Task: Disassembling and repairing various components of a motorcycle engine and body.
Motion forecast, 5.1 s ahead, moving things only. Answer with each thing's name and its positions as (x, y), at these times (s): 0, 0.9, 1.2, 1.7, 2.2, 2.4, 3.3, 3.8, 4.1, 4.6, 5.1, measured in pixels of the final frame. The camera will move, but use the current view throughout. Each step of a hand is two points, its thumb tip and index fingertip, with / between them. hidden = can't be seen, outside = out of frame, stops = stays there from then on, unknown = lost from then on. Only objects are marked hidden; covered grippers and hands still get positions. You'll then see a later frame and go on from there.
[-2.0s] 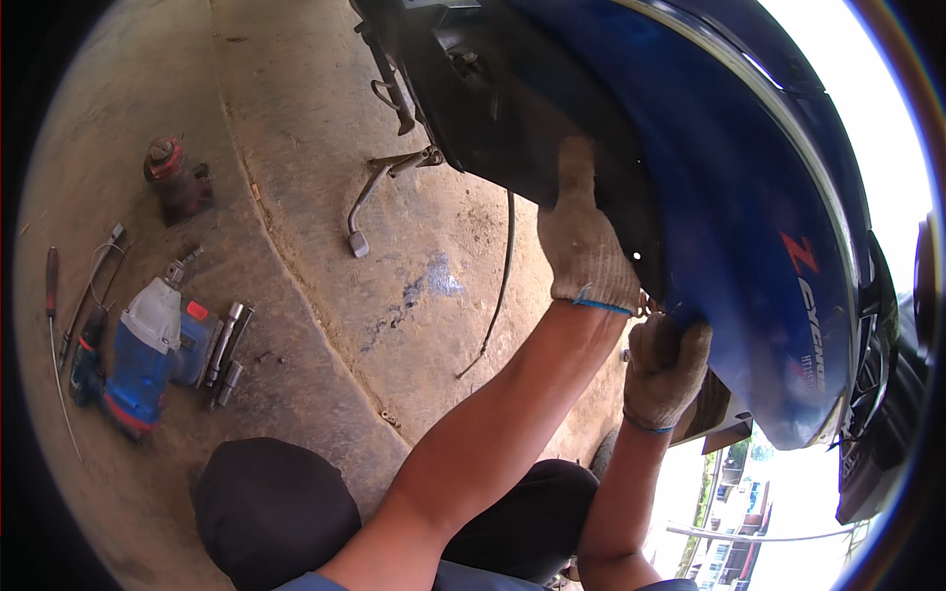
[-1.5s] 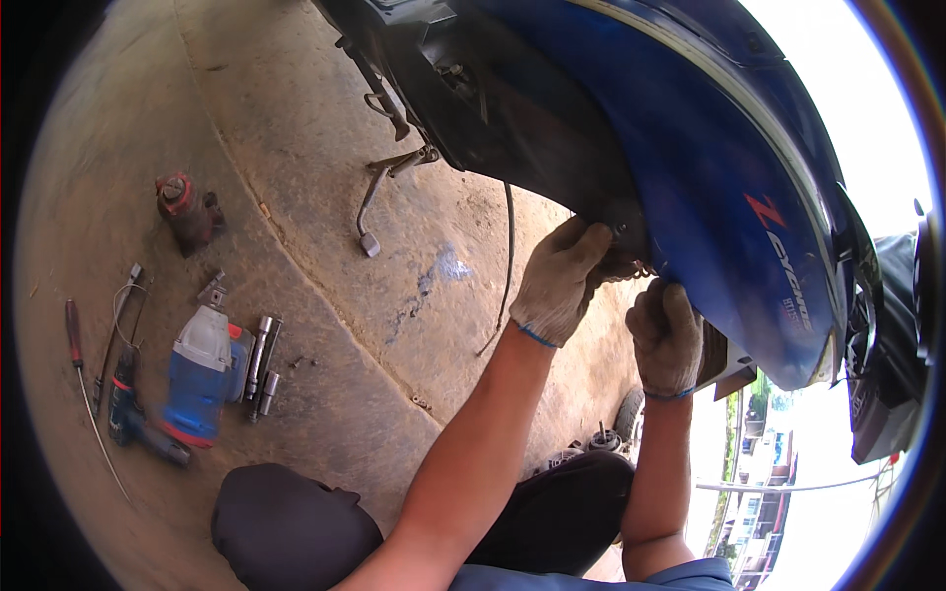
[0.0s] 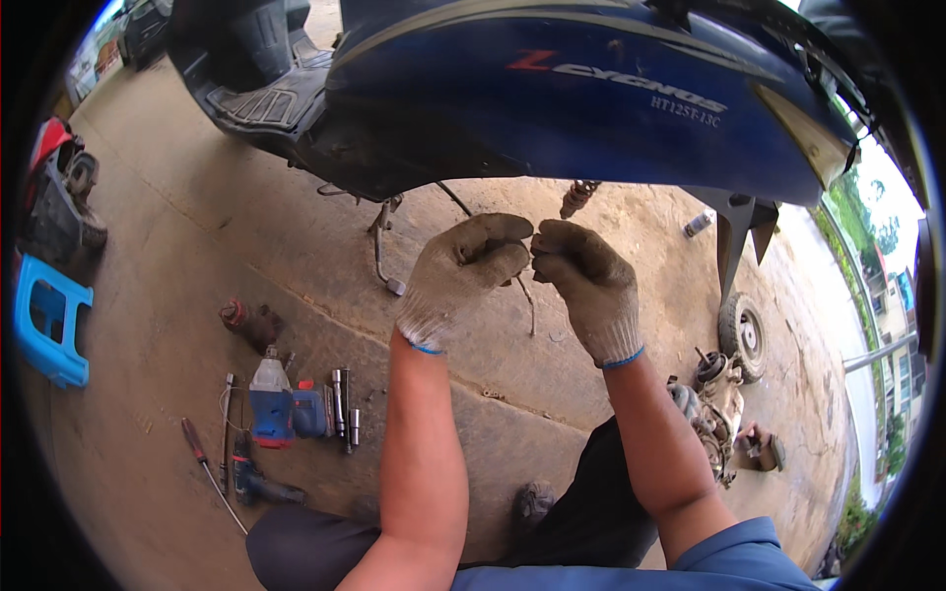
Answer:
small silver screw: (529, 239) (537, 236) (521, 243) (505, 248) (501, 268) hidden hidden hidden hidden hidden hidden
left hand: (522, 255)/(525, 233) (525, 245)/(527, 234) (509, 241)/(517, 232) (493, 243)/(501, 234) (490, 273)/(489, 271) (484, 278)/(484, 275) (454, 220)/(460, 225) (441, 223)/(447, 228) (446, 224)/(450, 229) (454, 228)/(459, 237) (452, 231)/(457, 239)
right hand: (549, 260)/(544, 228) (548, 250)/(546, 231) (527, 258)/(530, 227) (513, 263)/(517, 235) (507, 272)/(503, 260) (498, 280)/(498, 266) (534, 162)/(526, 145) (519, 164)/(518, 144) (524, 158)/(517, 142) (523, 167)/(517, 150) (517, 165)/(509, 147)

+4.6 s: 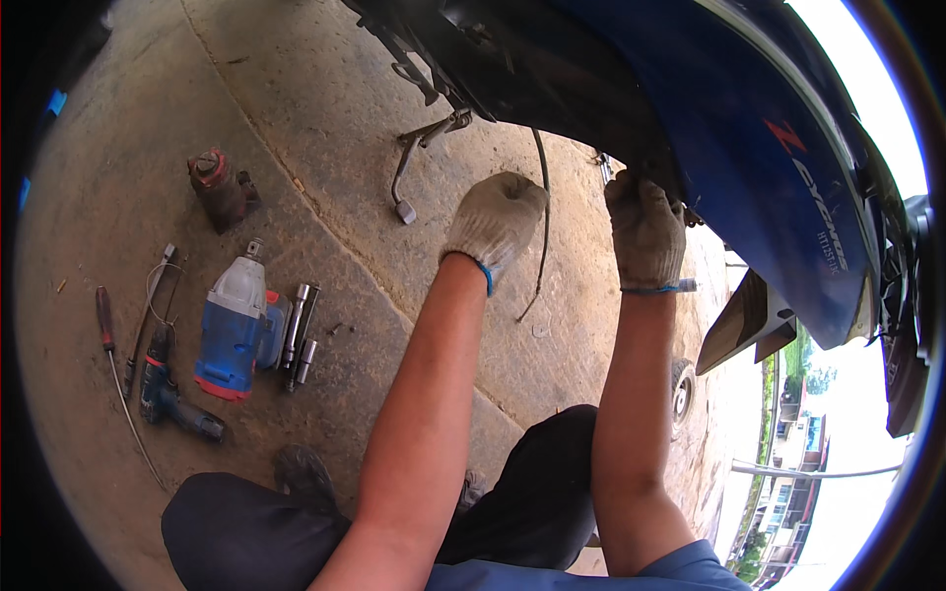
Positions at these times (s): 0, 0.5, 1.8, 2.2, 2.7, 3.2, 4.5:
left hand: (542, 193)/(534, 202) (535, 194)/(528, 203) (530, 210)/(523, 219) (548, 209)/(534, 217) (584, 225)/(569, 230) (495, 141)/(485, 139) (466, 30)/(468, 25)
right hand: (650, 179)/(651, 159) (650, 176)/(651, 154) (654, 168)/(654, 142) (496, 266)/(486, 250) (373, 348)/(361, 327) (559, 264)/(548, 245) (592, 343)/(584, 321)

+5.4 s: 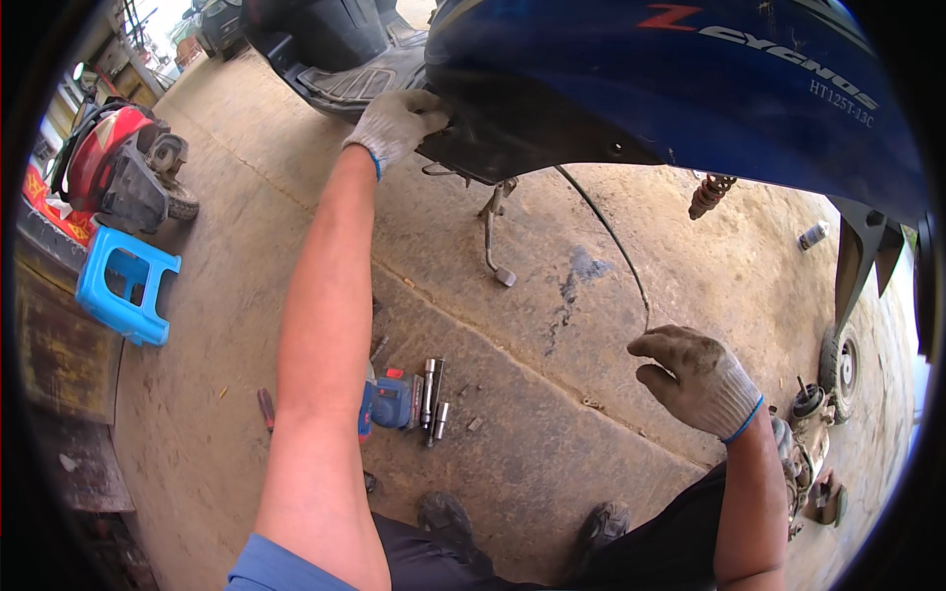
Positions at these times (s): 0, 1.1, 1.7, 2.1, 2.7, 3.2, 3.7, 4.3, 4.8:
long dark socket wrench: (436, 405) (436, 405) (436, 405) (436, 405) (436, 405) (436, 405) (436, 405) (442, 408) (460, 388)
left hand: (440, 119)/(435, 106) (448, 117)/(444, 106) (426, 109)/(426, 99) (556, 176)/(526, 77) (519, 153)/(478, 74) (511, 149)/(481, 73) (528, 164)/(492, 78) (371, 160)/(365, 133) (394, 158)/(399, 128)
right hand: (650, 370)/(642, 349) (631, 384)/(626, 361) (626, 389)/(621, 366) (616, 404)/(607, 381) (620, 423)/(615, 402) (625, 416)/(619, 406) (604, 416)/(595, 398) (456, 371)/(451, 368) (480, 366)/(476, 363)

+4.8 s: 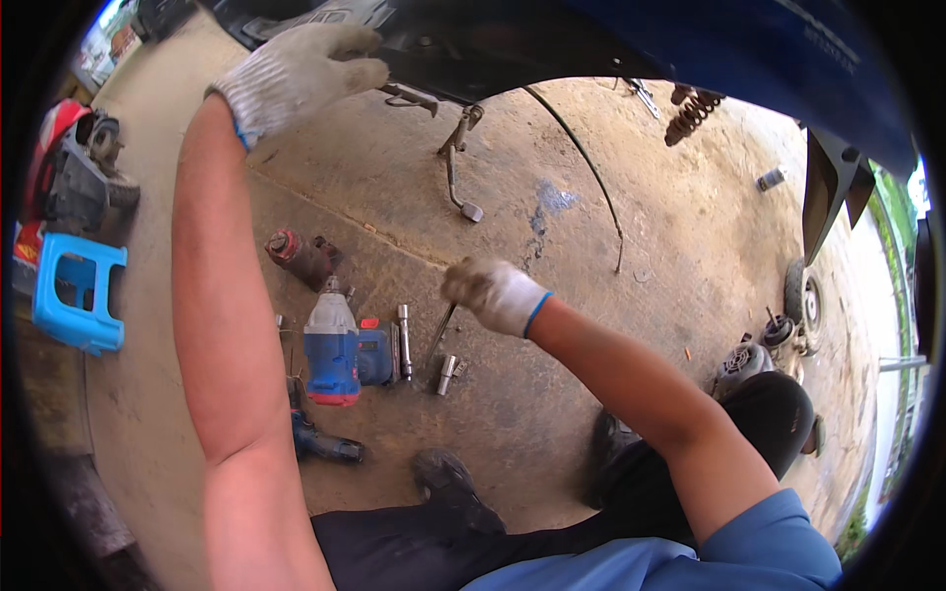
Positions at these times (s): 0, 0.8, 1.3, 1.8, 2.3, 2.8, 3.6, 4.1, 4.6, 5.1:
long dark socket wrench: (442, 331) (503, 79) (532, 65) (517, 63) (514, 61) (504, 63) (535, 70) (520, 41) (529, 47) (528, 46)
left hand: (371, 73)/(373, 46) (447, 79)/(419, 56) (464, 86)/(440, 92) (491, 115)/(463, 124) (486, 108)/(462, 121) (473, 112)/(449, 120) (460, 109)/(440, 112) (462, 121)/(440, 122) (462, 127)/(437, 128) (467, 133)/(445, 137)
right hand: (460, 305)/(454, 303) (507, 131)/(474, 131) (514, 98)/(481, 101) (519, 100)/(487, 105) (515, 86)/(482, 95) (508, 73)/(477, 78) (523, 65)/(491, 77) (502, 45)/(473, 50) (518, 52)/(487, 57) (516, 52)/(486, 54)

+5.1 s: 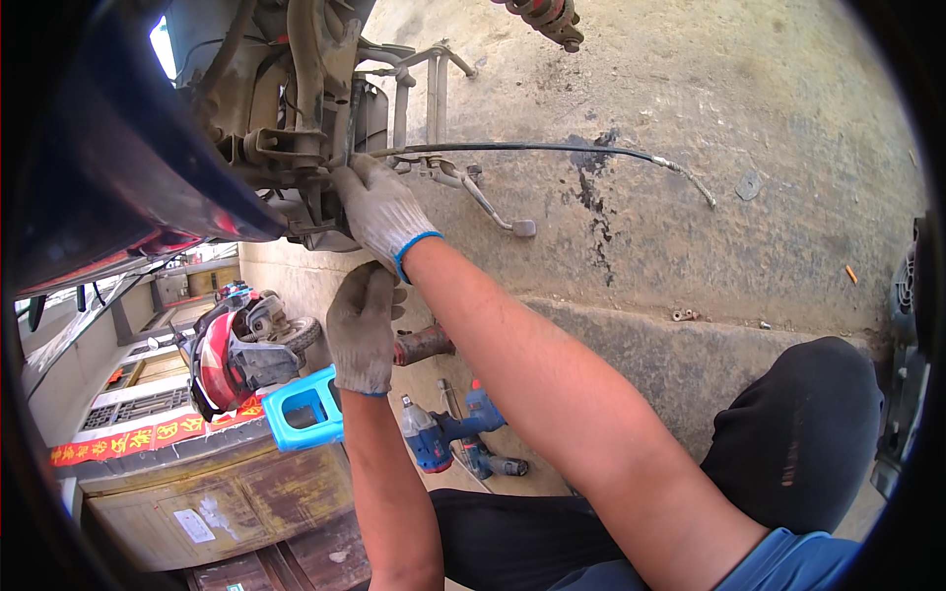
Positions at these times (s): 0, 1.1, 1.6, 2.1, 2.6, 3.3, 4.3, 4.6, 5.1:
left hand: (381, 272)/(387, 267) (394, 290)/(398, 283) (399, 299)/(402, 289) (407, 297)/(407, 289) (408, 297)/(407, 289) (412, 301)/(414, 294) stops

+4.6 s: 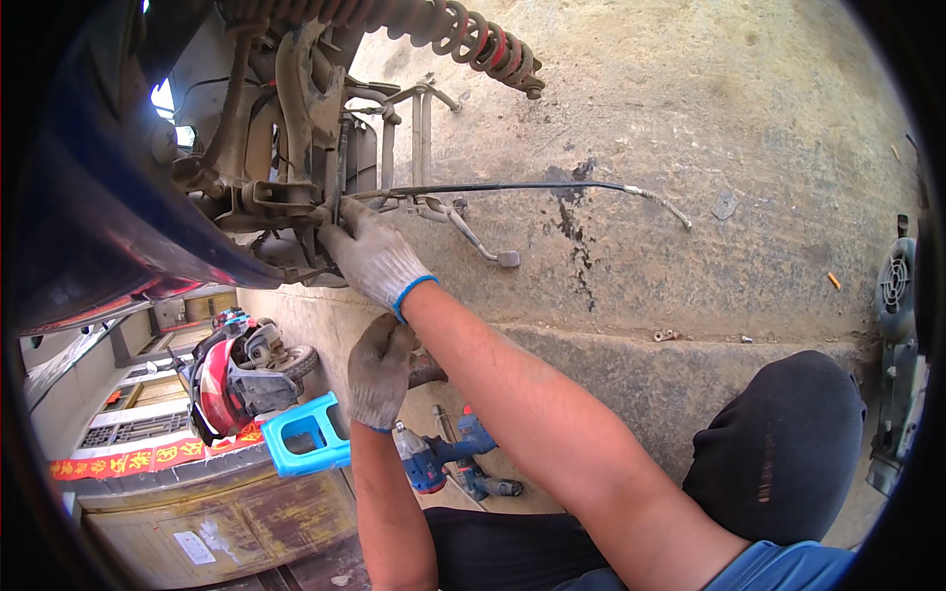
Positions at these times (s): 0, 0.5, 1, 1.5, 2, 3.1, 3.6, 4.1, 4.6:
long dark socket wrench: (337, 176) (337, 174) (337, 176) (335, 178) (387, 160) (443, 159) (336, 160) (333, 181) (360, 195)
left hand: (404, 327)/(405, 318) (406, 330)/(405, 320) (405, 333)/(409, 326) (405, 331)/(409, 327) (410, 331)/(412, 320) (418, 326)/(417, 314) (418, 332)/(422, 321) stops
right hand: (328, 229)/(333, 212) (328, 227)/(331, 213) (328, 229)/(335, 215) (325, 229)/(333, 216) (366, 204)/(383, 192) (429, 201)/(423, 198) (324, 204)/(331, 201) (314, 227)/(325, 221) (350, 231)/(367, 221)

